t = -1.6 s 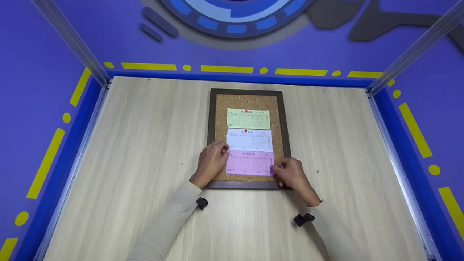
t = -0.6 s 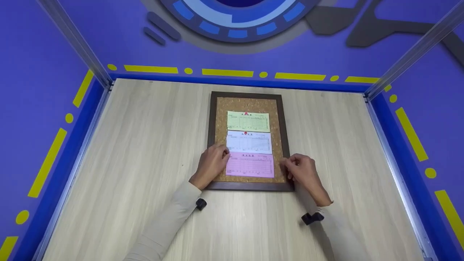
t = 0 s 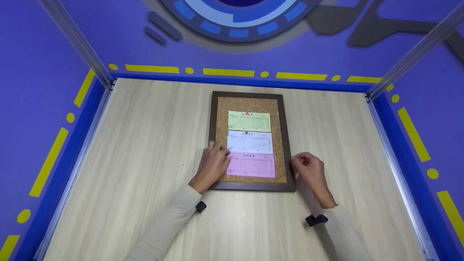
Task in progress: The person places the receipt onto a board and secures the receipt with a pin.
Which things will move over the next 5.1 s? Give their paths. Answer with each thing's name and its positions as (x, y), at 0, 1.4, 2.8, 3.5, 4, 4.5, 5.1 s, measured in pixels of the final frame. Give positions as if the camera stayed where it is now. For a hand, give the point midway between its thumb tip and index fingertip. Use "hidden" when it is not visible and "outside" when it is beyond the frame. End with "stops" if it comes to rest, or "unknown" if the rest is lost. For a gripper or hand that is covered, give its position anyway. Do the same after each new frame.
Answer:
right hand: (296, 161) (310, 162) (314, 172) (318, 177) stops

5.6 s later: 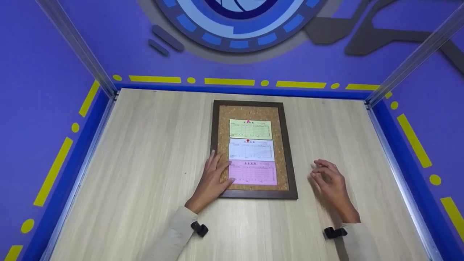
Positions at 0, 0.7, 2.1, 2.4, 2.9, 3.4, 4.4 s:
small push pin: (312, 173) (299, 164) (279, 160) (275, 159) (269, 160) (264, 160) (253, 162)
right hand: (314, 177) (302, 168) (282, 164) (278, 164) (271, 164) (266, 164) (256, 166)

